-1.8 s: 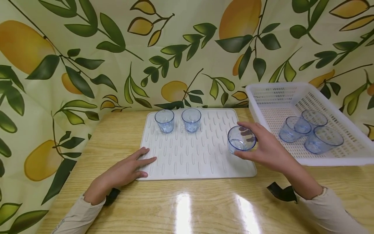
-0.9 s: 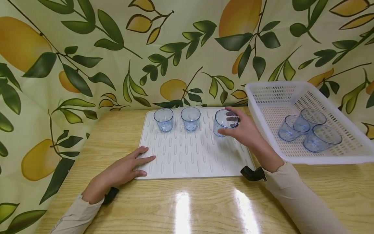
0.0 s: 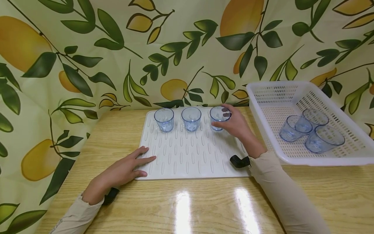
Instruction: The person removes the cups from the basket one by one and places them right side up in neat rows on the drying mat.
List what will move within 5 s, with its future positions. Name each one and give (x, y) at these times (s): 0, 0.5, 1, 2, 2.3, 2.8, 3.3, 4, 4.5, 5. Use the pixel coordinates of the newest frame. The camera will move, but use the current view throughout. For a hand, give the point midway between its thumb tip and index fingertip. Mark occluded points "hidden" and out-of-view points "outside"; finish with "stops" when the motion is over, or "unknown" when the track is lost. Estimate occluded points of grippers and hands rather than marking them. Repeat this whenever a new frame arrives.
clear blue cup: (295, 128) (295, 128) (295, 128) (295, 128) (295, 128) (295, 128) (295, 128) (297, 129) (283, 124) (283, 125)
right hand: (219, 114) (218, 113) (217, 113) (237, 95) (253, 87) (276, 101) (287, 117) (296, 128) (278, 121) (278, 124)

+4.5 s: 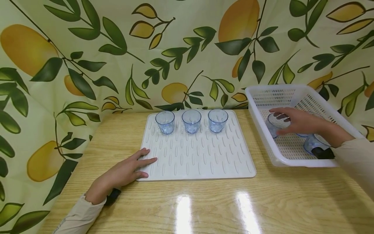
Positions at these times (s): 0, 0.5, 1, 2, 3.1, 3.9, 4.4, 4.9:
clear blue cup: (278, 125) (278, 126) (278, 116) (283, 114) (284, 124) (267, 129) (256, 134) (244, 136)
right hand: (275, 123) (276, 126) (278, 114) (284, 110) (286, 120) (270, 127) (258, 131) (244, 134)

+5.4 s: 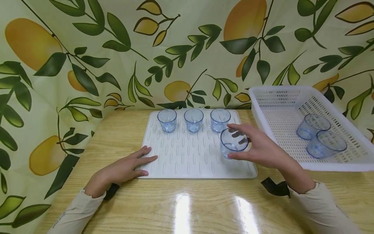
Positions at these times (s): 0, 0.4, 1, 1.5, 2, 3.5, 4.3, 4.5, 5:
clear blue cup: (233, 143) (223, 146) (210, 149) (196, 149) (179, 144) (162, 141) stops
right hand: (230, 141) (219, 145) (206, 149) (191, 149) (175, 144) (159, 139) (160, 139) (160, 140) (168, 137)

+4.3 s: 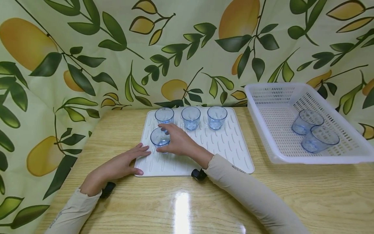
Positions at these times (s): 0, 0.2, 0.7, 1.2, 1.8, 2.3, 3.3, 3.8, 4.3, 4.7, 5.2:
clear blue cup: (320, 139) (320, 139) (320, 139) (320, 139) (320, 139) (320, 139) (320, 139) (318, 139) (318, 139) (310, 139) (298, 140)
right hand: (158, 138) (158, 138) (166, 135) (182, 136) (210, 139) (243, 127) (314, 124) (322, 128) (325, 132) (319, 130) (302, 135)

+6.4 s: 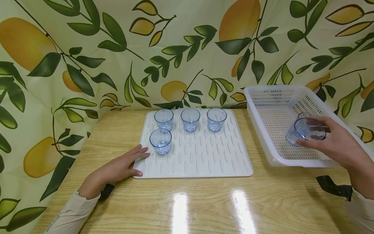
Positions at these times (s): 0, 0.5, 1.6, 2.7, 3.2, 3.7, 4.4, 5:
clear blue cup: (306, 132) (302, 130) (296, 131) (277, 131) (252, 136) (234, 141) (222, 145) (213, 143)
right hand: (308, 129) (303, 128) (297, 130) (278, 130) (251, 136) (231, 140) (219, 144) (210, 143)

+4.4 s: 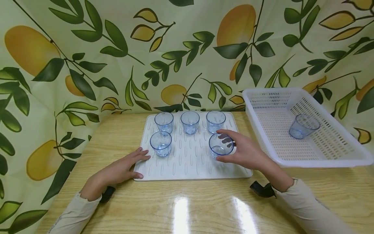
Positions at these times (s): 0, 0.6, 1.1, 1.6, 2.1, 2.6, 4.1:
clear blue cup: (221, 146) (212, 145) (199, 144) (193, 143) stops
right hand: (219, 145) (210, 145) (197, 144) (190, 142) stops

